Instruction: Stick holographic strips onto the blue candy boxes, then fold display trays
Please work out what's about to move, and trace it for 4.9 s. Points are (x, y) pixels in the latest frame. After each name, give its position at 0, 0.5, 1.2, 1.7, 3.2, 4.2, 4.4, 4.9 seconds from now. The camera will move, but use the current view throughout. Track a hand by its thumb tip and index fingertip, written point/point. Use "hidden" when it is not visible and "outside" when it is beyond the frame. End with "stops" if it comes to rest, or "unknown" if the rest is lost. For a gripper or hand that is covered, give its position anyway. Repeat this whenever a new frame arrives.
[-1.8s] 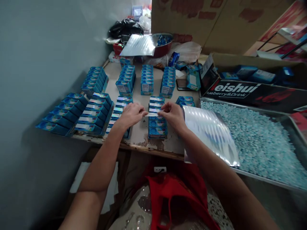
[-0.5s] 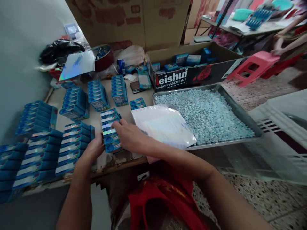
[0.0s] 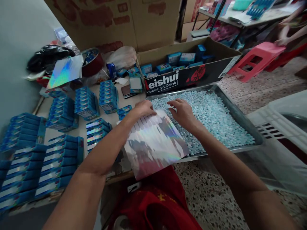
holographic sticker sheet: (154, 142) (154, 141) (157, 142) (160, 139) stops
holographic strip: hidden hidden (166, 109) hidden (96, 159) (95, 162) stops
holographic strip: hidden hidden hidden hidden (103, 174) (102, 170) (87, 179) (76, 190)
left hand: (157, 113)/(154, 113) (159, 109)/(158, 110) (160, 111)/(159, 112) (161, 107)/(161, 104) (85, 163)/(83, 158) (85, 170)/(84, 167) (81, 184)/(92, 174) (80, 187)/(82, 189)
right hand: (171, 108)/(166, 104) (166, 114)/(159, 107) (167, 114)/(164, 114) unknown

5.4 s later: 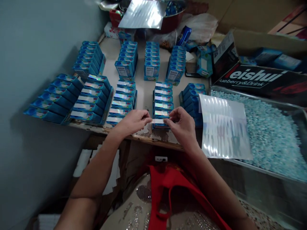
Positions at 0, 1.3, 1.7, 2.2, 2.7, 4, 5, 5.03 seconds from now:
holographic sticker sheet: (224, 127) (224, 127) (224, 127) (224, 127) (223, 125) (244, 118) (247, 120) (249, 120)
tray of blue candy boxes: (163, 105) (148, 100) (147, 90) stops
holographic strip: (158, 121) (143, 104) stops
left hand: (152, 120)/(150, 124) (146, 130)/(136, 115) (141, 134)/(136, 120) (201, 112)/(202, 105) (229, 91)/(226, 86) (226, 111)/(217, 94) (254, 98)/(252, 99) (255, 98)/(253, 99)
right hand: (166, 119)/(171, 117) (145, 119)/(153, 104) (158, 132)/(158, 124) (289, 140)/(264, 138) (277, 110)/(269, 109) (288, 111)/(282, 101) (295, 99)/(286, 98) (289, 100)/(282, 96)

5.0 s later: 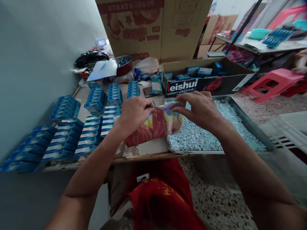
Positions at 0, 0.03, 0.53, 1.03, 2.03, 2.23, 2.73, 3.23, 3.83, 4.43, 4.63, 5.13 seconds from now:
holographic sticker sheet: (153, 125) (155, 125) (158, 130) (191, 156) (202, 125) (202, 125) (201, 124) (199, 127) stops
holographic strip: hidden hidden hidden hidden hidden hidden hidden (176, 115) (182, 109) (158, 108) (147, 105) (145, 105)
holographic strip: hidden hidden hidden hidden hidden hidden hidden hidden hidden (174, 115) (158, 110) (155, 109)
left hand: (158, 110)/(157, 111) (159, 110)/(158, 111) (145, 113)/(143, 116) (158, 137)/(158, 136) (176, 113)/(174, 108) (177, 111)/(176, 107) (178, 110)/(178, 107) (178, 111)/(179, 107) (175, 102)/(176, 101) (154, 106)/(152, 112) (143, 104)/(141, 108) (141, 104)/(140, 107)
right hand: (171, 106)/(171, 106) (170, 107)/(169, 105) (170, 112)/(173, 114) (199, 128)/(206, 132) (176, 120)/(172, 112) (177, 121)/(172, 115) (177, 118)/(174, 117) (180, 117)/(178, 118) (185, 105)/(188, 113) (160, 105)/(165, 108) (151, 104)/(154, 105) (149, 104)/(151, 105)

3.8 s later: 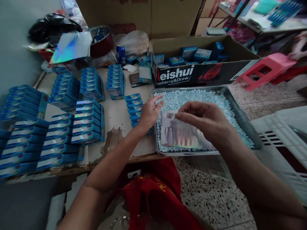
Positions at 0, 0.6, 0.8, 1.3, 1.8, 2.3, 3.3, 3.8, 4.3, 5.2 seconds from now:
holographic sticker sheet: (188, 133) (188, 133) (188, 133) (188, 133) (188, 133) (188, 133) (188, 133) (188, 133) (192, 123) (192, 126)
holographic strip: (170, 116) (141, 109) (130, 102) (129, 100) (131, 100) stops
holographic strip: hidden (161, 118) (143, 109) (141, 105) (143, 103) (137, 101) (129, 107) (133, 104) stops
left hand: (164, 100)/(165, 97) (136, 108)/(135, 113) (125, 102)/(122, 106) (123, 100)/(122, 104) (128, 99)/(125, 106) (132, 102)/(134, 108) (127, 106)/(122, 110) (125, 103)/(119, 102) (167, 113)/(166, 110) (168, 114)/(167, 113)
right hand: (174, 114)/(178, 121) (144, 105)/(151, 108) (134, 100)/(139, 102) (134, 99)/(137, 100) (135, 100)/(141, 97) (127, 90)/(138, 92) (136, 105)/(138, 97) (150, 97)/(151, 89) (186, 110)/(182, 106) (176, 117)/(174, 117)

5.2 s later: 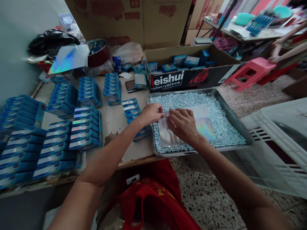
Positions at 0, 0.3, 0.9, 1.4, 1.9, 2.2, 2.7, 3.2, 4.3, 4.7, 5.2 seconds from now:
holographic strip: hidden (168, 114) (160, 109) (145, 115) (126, 116) (127, 116) (131, 115) stops
holographic strip: hidden hidden (184, 122) (164, 127) (141, 122) (141, 122) (143, 121) (133, 118) stops
left hand: (163, 117)/(162, 115) (162, 117)/(161, 116) (156, 101)/(156, 110) (142, 115)/(142, 121) (121, 117)/(122, 122) (121, 117)/(122, 122) (126, 118)/(123, 123) (130, 121)/(129, 127) (128, 123)/(127, 129) (113, 115)/(111, 118) (169, 117)/(168, 113)
right hand: (170, 119)/(169, 119) (169, 121)/(169, 123) (165, 105)/(171, 109) (150, 111)/(155, 114) (133, 112)/(137, 115) (134, 113)/(137, 115) (136, 111)/(140, 111) unknown

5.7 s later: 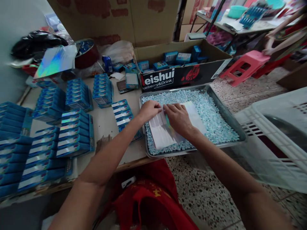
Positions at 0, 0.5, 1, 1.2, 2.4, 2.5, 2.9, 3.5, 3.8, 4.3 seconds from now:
holographic sticker sheet: (176, 125) (174, 122) (166, 128) stops
tray of blue candy boxes: (125, 118) (125, 118) (125, 118) (125, 118) (125, 118) (125, 118) (125, 118) (125, 118) (125, 118) (125, 125)
holographic strip: hidden (168, 124) (150, 125) (144, 128) (123, 132) stops
holographic strip: hidden hidden (163, 135) (161, 139) (140, 128) (137, 128) (128, 136) (123, 141) (126, 140) (130, 137)
left hand: (161, 110)/(161, 112) (158, 110)/(158, 111) (146, 125)/(145, 127) (139, 131)/(138, 134) (116, 134)/(113, 136) unknown
right hand: (167, 113)/(162, 109) (173, 124)/(175, 126) (151, 125)/(161, 128) (147, 127)/(155, 130) (127, 120)/(140, 118) (122, 118)/(138, 117) (119, 122)/(133, 122) (127, 137)/(133, 130) (130, 135)/(138, 128) (131, 140)/(129, 121)

